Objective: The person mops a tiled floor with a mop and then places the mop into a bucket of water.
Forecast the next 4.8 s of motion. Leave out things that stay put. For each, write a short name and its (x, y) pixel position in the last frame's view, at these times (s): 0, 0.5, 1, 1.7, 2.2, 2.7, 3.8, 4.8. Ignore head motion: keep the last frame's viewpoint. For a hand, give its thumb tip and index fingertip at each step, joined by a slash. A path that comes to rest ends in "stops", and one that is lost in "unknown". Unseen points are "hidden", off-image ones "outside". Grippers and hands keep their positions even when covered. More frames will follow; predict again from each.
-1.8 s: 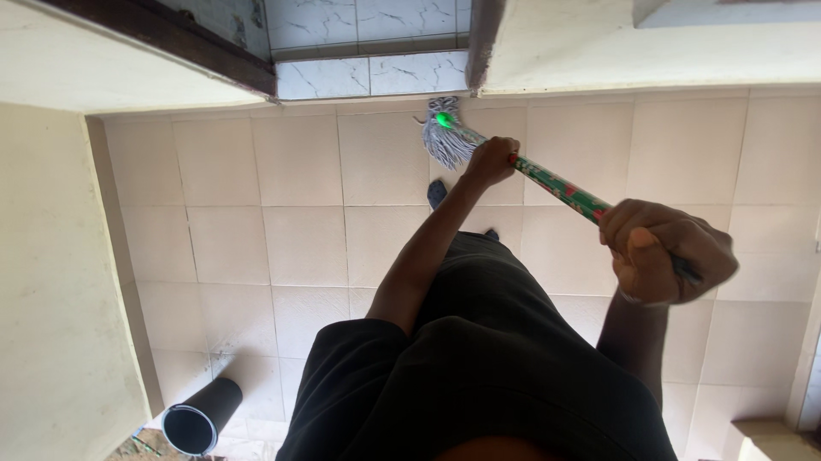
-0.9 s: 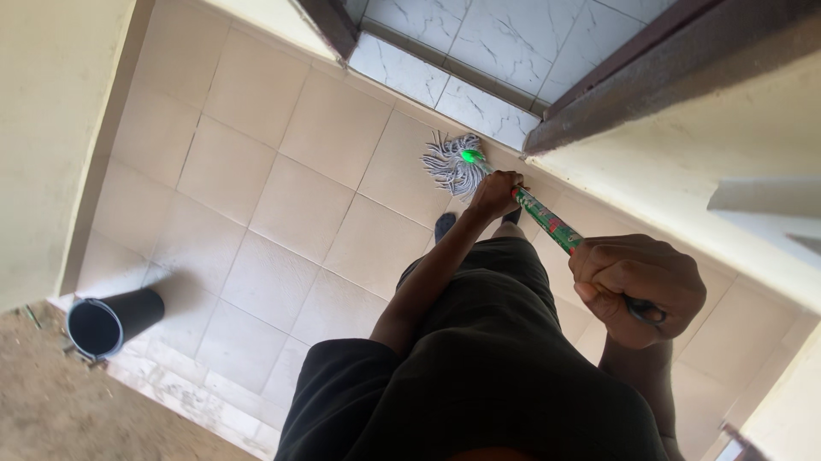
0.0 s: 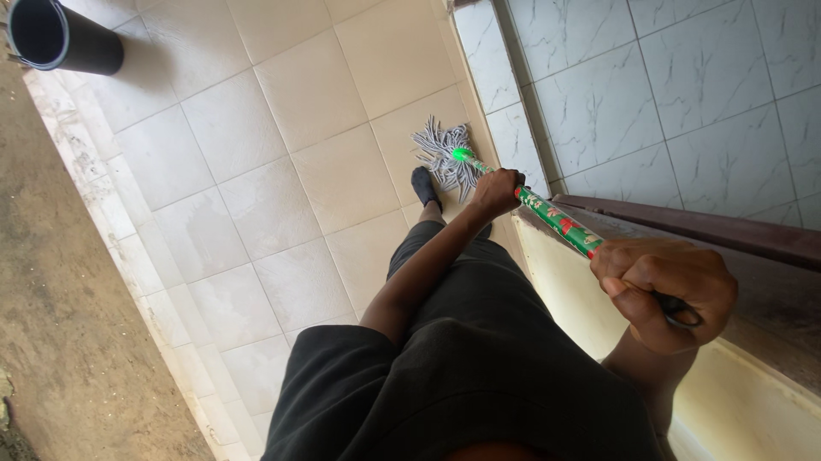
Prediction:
string mop with green floral handle: (526, 196) (436, 105) (397, 79) outside outside outside outside outside
left hand: (517, 191)/(516, 189) (452, 108)/(445, 108) (428, 96)/(423, 103) (386, 21)/(377, 31) outside/(387, 5) outside outside outside
right hand: (615, 278)/(642, 304) (475, 160)/(498, 172) (416, 37)/(443, 41) outside outside outside outside outside

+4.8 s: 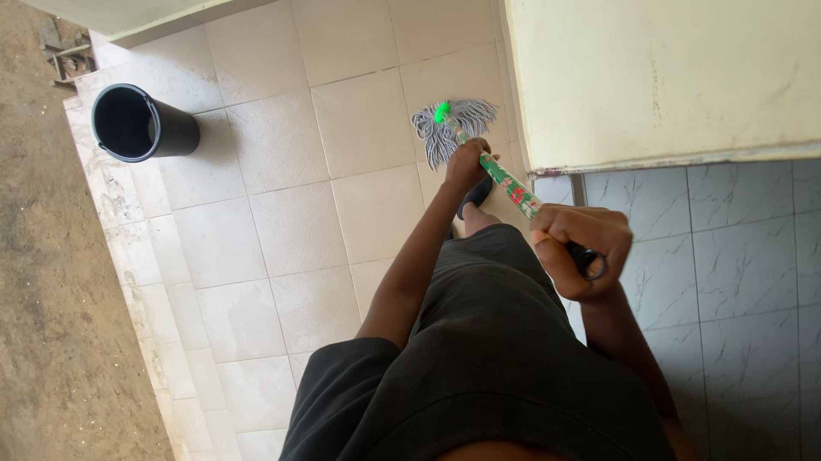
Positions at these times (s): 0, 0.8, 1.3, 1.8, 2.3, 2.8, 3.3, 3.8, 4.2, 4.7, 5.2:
string mop with green floral handle: (490, 165) (494, 70) (498, 27) outside outside outside outside outside outside outside outside
left hand: (496, 158)/(485, 156) (488, 85)/(478, 86) (504, 67)/(493, 72) (445, 1)/(438, 4) outside outside outside outside outside outside outside
right hand: (539, 238)/(565, 258) (566, 87)/(596, 100) outside outside outside outside outside outside outside outside outside

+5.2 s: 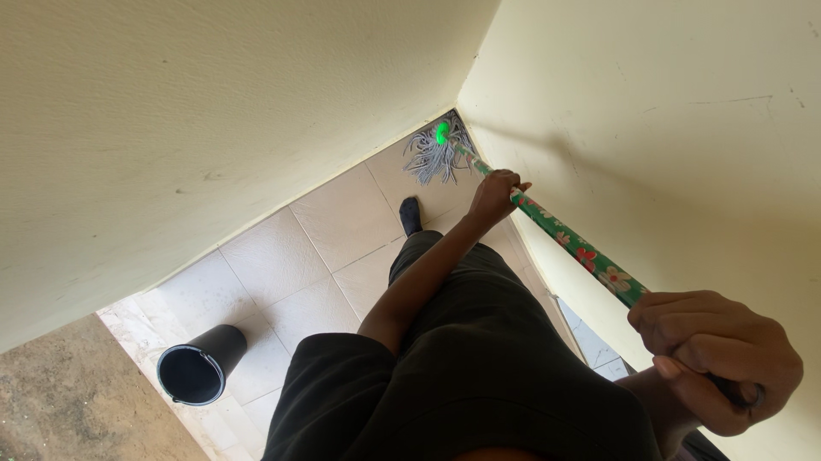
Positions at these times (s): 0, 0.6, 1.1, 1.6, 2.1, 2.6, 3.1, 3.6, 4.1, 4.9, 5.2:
string mop with green floral handle: (521, 200) (543, 205) (550, 249) (468, 240) (492, 227) (416, 219) (377, 225) (404, 239) (373, 285) (324, 312) (269, 335)
left hand: (528, 184)/(511, 193) (536, 201)/(532, 198) (534, 223)/(526, 226) (460, 209)/(453, 214) (498, 205)/(491, 204) (434, 207)/(430, 208) (411, 207)/(401, 213) (436, 212)/(424, 217) (395, 245)/(387, 250) (372, 274)/(370, 267) (332, 306)/(328, 288)
right hand: (655, 347)/(694, 356) (687, 296)/(726, 335) (730, 363)/(764, 396) (620, 312)/(625, 318) (620, 362)/(633, 363) (523, 296)/(538, 305) (442, 325)/(448, 322) (446, 384)/(448, 379) (438, 411)/(448, 413) outside outside

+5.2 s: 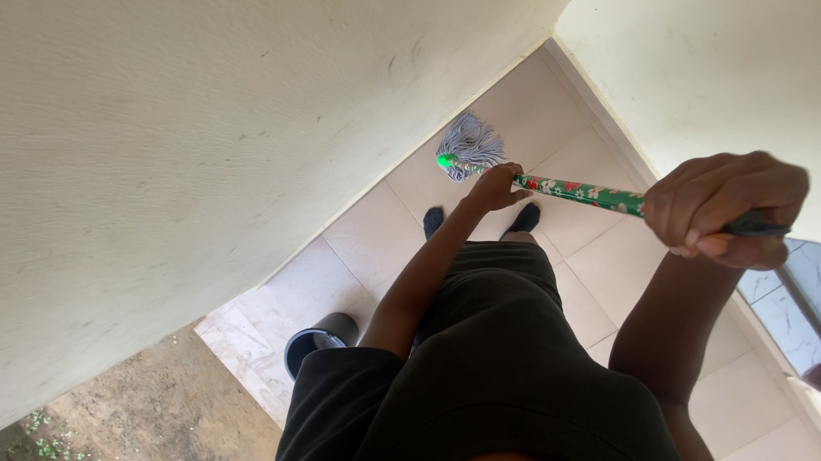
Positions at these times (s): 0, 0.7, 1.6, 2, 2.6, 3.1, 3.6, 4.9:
string mop with green floral handle: (526, 182) (498, 224) (497, 342) (447, 307) (391, 337) (395, 315) (393, 348) (306, 321)
left hand: (532, 191)/(521, 176) (510, 214)/(502, 214) (498, 298)/(497, 299) (477, 265)/(464, 263) (423, 310)/(417, 304) (423, 278)/(424, 279) (429, 297)/(417, 296) (369, 287)/(361, 281)
right hand: (712, 234)/(705, 230) (673, 334)/(649, 334) outside outside outside outside outside (210, 459)/outside

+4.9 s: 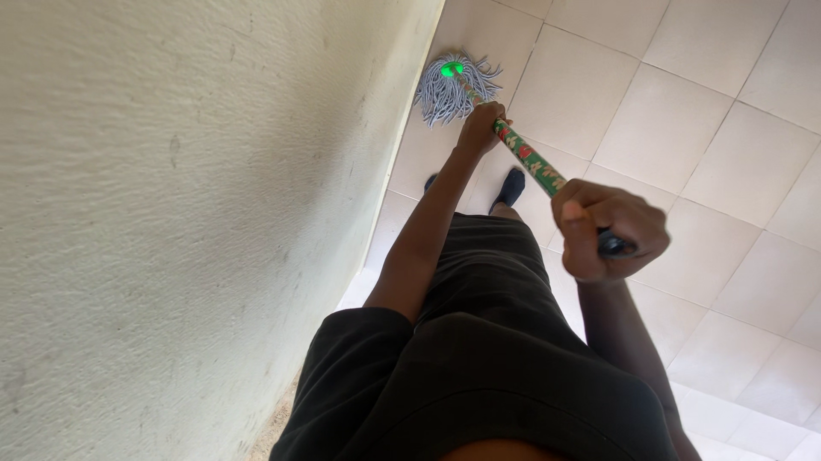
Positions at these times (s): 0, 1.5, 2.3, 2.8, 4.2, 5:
string mop with green floral handle: (504, 132) (488, 182) (529, 212) (594, 206) (640, 248) (574, 262)
left hand: (512, 122)/(500, 123) (486, 173)/(484, 172) (515, 210)/(514, 204) (571, 190)/(564, 190) (604, 219)/(589, 222) (547, 247)/(547, 245)
right hand: (583, 199)/(594, 237) (655, 182)/(642, 229) (656, 277)/(656, 285) (696, 325)/(695, 355) outside (693, 407)/(739, 439)

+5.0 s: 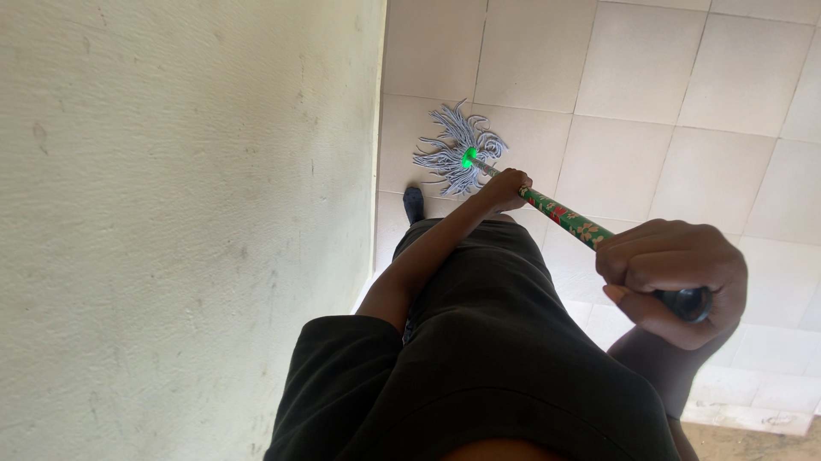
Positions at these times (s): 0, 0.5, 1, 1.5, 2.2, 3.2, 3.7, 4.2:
string mop with green floral handle: (530, 196) (466, 192) (562, 207) (730, 258) outside outside outside (811, 339)
left hand: (523, 198)/(523, 197) (466, 192)/(466, 191) (543, 200)/(529, 199) (654, 247)/(643, 239) (750, 302)/(743, 285) outside outside (783, 300)/(769, 296)
right hand: (623, 283)/(669, 301) (550, 282)/(590, 290) (669, 315)/(723, 335) outside outside outside outside outside

